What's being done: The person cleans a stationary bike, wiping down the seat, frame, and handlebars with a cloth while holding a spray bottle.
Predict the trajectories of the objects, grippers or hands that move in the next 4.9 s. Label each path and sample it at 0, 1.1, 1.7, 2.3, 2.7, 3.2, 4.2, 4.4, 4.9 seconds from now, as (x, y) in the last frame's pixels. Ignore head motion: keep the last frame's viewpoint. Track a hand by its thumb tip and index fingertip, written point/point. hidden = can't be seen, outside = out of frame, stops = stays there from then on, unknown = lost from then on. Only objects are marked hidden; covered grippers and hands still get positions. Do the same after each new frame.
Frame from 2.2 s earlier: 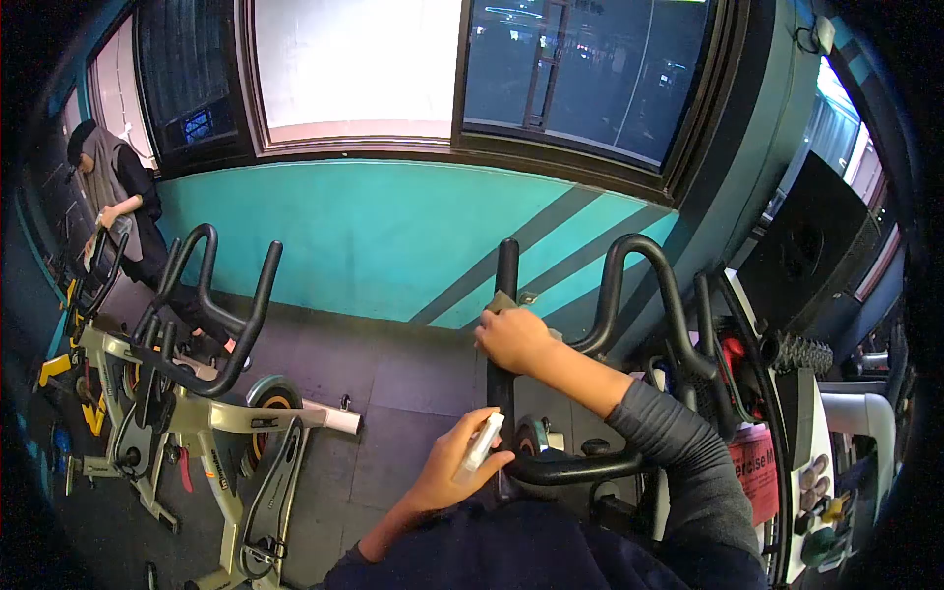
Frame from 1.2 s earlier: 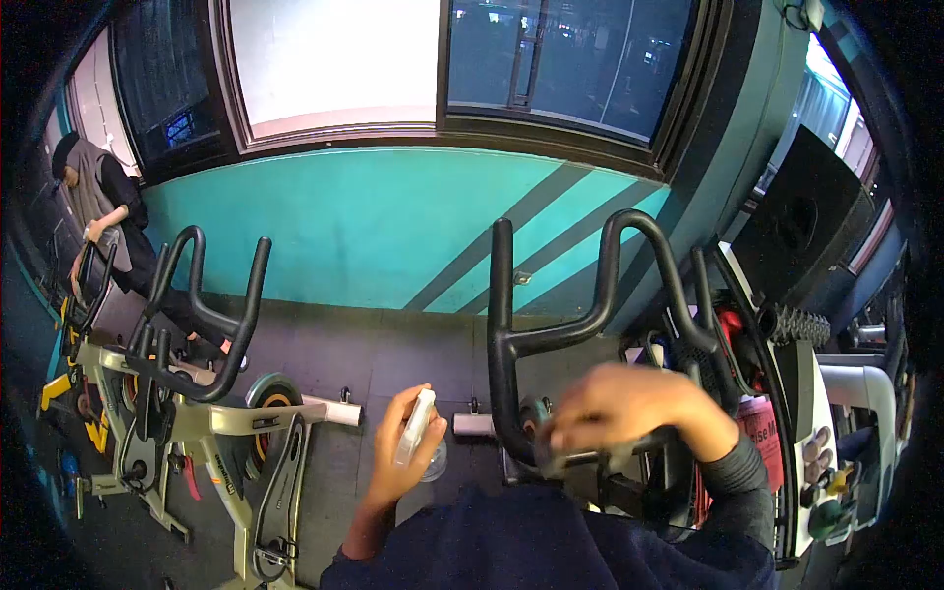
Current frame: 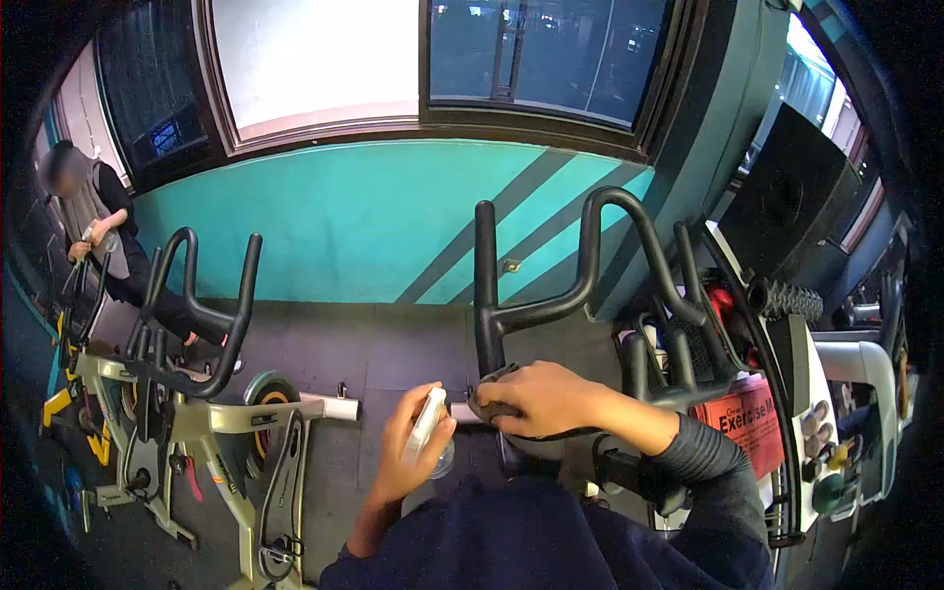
clear spray bottle with white trigger: (429, 434) (432, 442) (403, 450) (417, 444) (435, 443) (447, 447) (441, 440) (448, 441) (453, 438)
olive-gray cloth: (493, 395) (505, 414) (482, 344) (494, 422) (597, 421) (602, 438) (506, 432) (514, 429) (517, 424)
left hand: (450, 420)/(438, 388) (453, 430)/(445, 397) (424, 436)/(412, 403) (437, 432)/(427, 400) (459, 432)/(451, 399) (471, 435)/(463, 403) stops
right hand: (500, 422)/(491, 403) (514, 447)/(508, 427) (457, 340)/(468, 322) (496, 452)/(486, 420) (609, 437)/(599, 409) (605, 441)/(603, 400) (482, 407)/(524, 400) (485, 403)/(524, 397) (523, 441)/(538, 407)

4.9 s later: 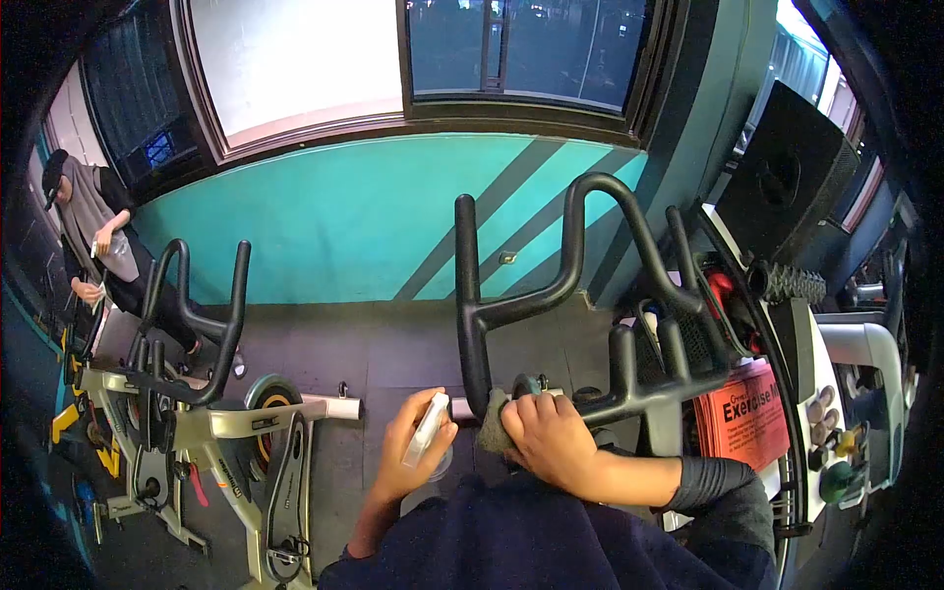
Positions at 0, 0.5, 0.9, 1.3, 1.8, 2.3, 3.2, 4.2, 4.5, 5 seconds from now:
clear spray bottle with white trigger: (435, 439) (440, 435) (435, 419) (446, 415) stops
olive-gray cloth: (501, 423) (512, 430) (519, 363) (497, 301) (512, 325) (547, 307) (518, 294) (505, 312) (518, 319) (495, 312)
right hand: (509, 440)/(522, 405) (496, 422)/(518, 411) (529, 346)/(537, 342) (522, 316)/(498, 278) (518, 354)/(497, 333) (553, 298)/(537, 275) (512, 304)/(525, 262) (499, 353)/(493, 290) (484, 330)/(502, 321) (500, 338)/(503, 315)

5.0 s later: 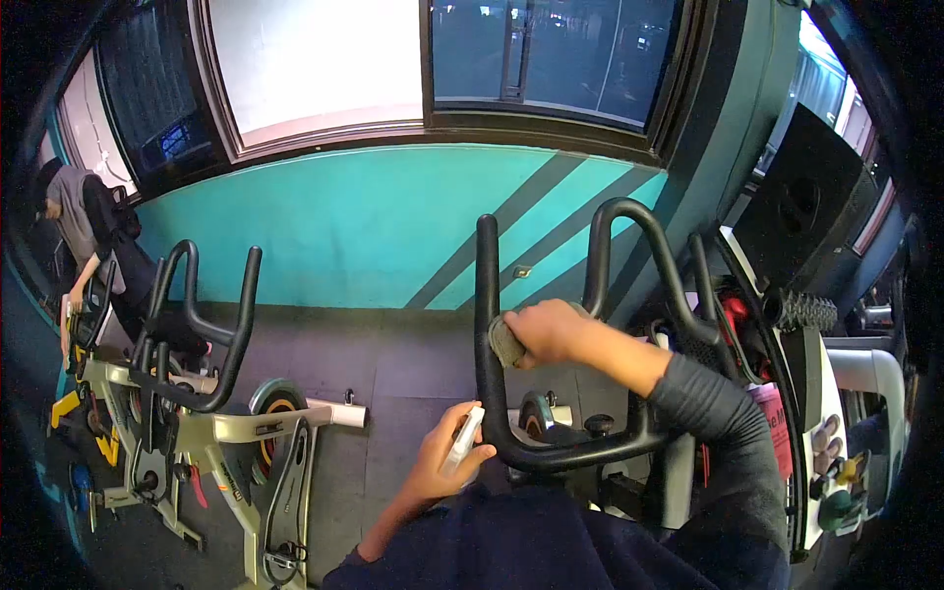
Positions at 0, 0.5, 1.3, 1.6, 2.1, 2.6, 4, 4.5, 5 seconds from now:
olive-gray cloth: (513, 339) (533, 349) (525, 341) (527, 350) (536, 346) (535, 332) (584, 270) (674, 265) (598, 306)
right hand: (518, 366)/(521, 342) (500, 366)/(515, 348) (523, 361)/(515, 327) (503, 356)/(520, 320) (487, 318)/(512, 334) (534, 353)/(516, 315) (601, 255)/(591, 240) (722, 251)/(680, 228) (599, 267)/(586, 278)

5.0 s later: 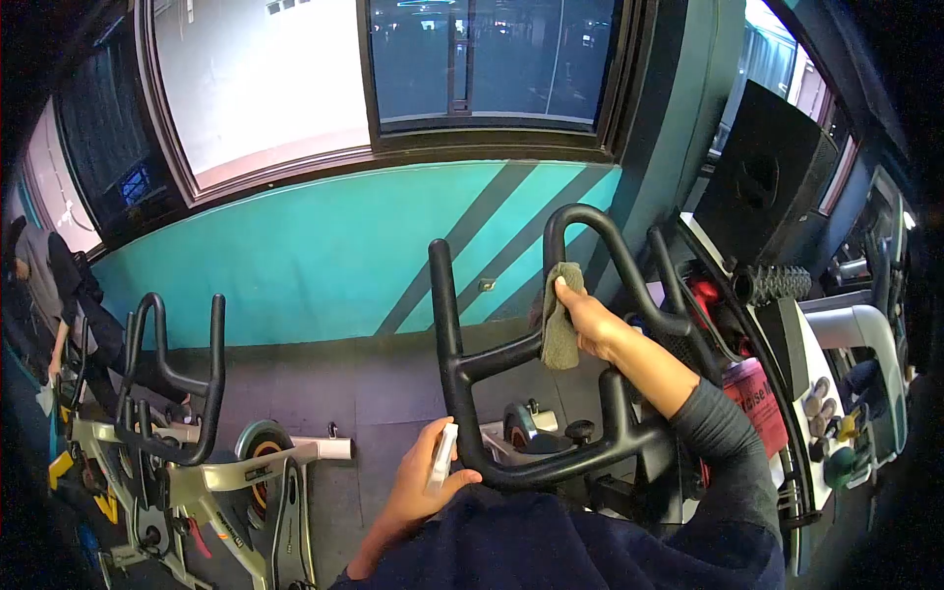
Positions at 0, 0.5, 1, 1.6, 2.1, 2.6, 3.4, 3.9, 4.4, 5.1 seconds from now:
olive-gray cloth: (561, 316) (550, 260) (552, 283) (533, 381) (556, 219) (552, 207) (529, 217) (527, 219) (514, 318) (436, 274)
right hand: (556, 277)/(545, 289) (558, 218)/(543, 241) (533, 309)/(574, 278) (527, 352)/(520, 326) (563, 211)/(564, 196) (549, 177)/(559, 197) (525, 197)/(540, 210) (524, 207)/(543, 215) (512, 322)/(532, 313) (435, 272)/(439, 269)

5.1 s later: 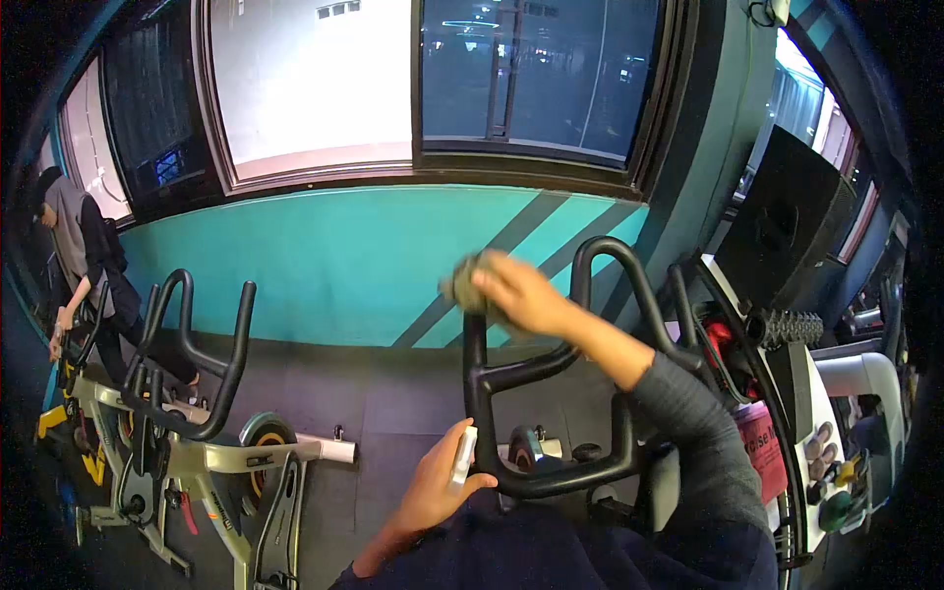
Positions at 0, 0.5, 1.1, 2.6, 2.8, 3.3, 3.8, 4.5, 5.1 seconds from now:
clear spray bottle with white trigger: (463, 460) (461, 464) (465, 476) outside outside outside (577, 531) (586, 409) (572, 416)
olive-gray cloth: (475, 285) (462, 273) (450, 365) (623, 557) (583, 568) (532, 552) (601, 460) (693, 443) (683, 438)
left hand: (500, 482)/(470, 424) (499, 482)/(466, 424) (497, 486)/(468, 437) outside outside outside/(601, 522) (565, 545)/(554, 468) (594, 412)/(607, 371) (583, 417)/(586, 385)
right hand: (476, 282)/(477, 281) (471, 288)/(462, 268) (467, 365)/(460, 353) (660, 535)/(616, 537) (636, 542)/(586, 533) (556, 516)/(512, 516) (631, 457)/(598, 435) (737, 430)/(710, 403) (719, 439)/(704, 406)

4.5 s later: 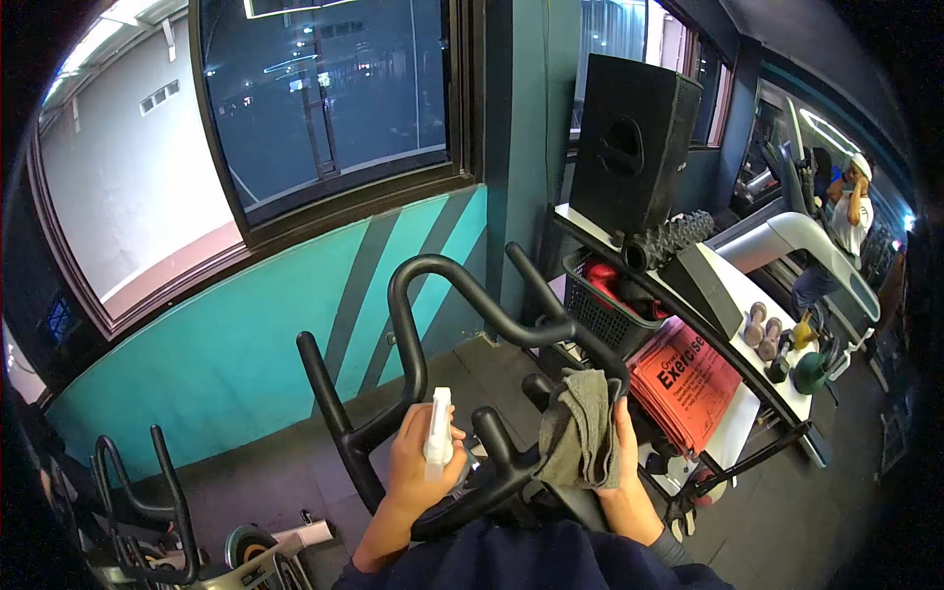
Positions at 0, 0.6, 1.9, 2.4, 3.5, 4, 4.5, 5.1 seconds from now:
clear spray bottle with white trigger: (443, 445) (441, 451) (433, 455) (431, 453) (461, 387) (462, 388) (464, 390) (457, 385)
olive-gray cloth: (580, 429) (564, 431) (562, 435) (594, 415) (560, 432) (568, 433) (577, 423) (521, 287)
left hand: (455, 444)/(445, 404) (454, 446)/(440, 418) (447, 451)/(437, 425) (450, 442)/(440, 416) (479, 367)/(471, 339) (482, 370)/(471, 349) (482, 369)/(469, 347) (482, 362)/(475, 335)
right hand: (626, 397)/(583, 382) (604, 419)/(575, 389) (590, 431)/(585, 389) (641, 403)/(616, 379) (589, 424)/(570, 397) (600, 423)/(582, 400) (610, 414)/(591, 388) (500, 335)/(514, 276)

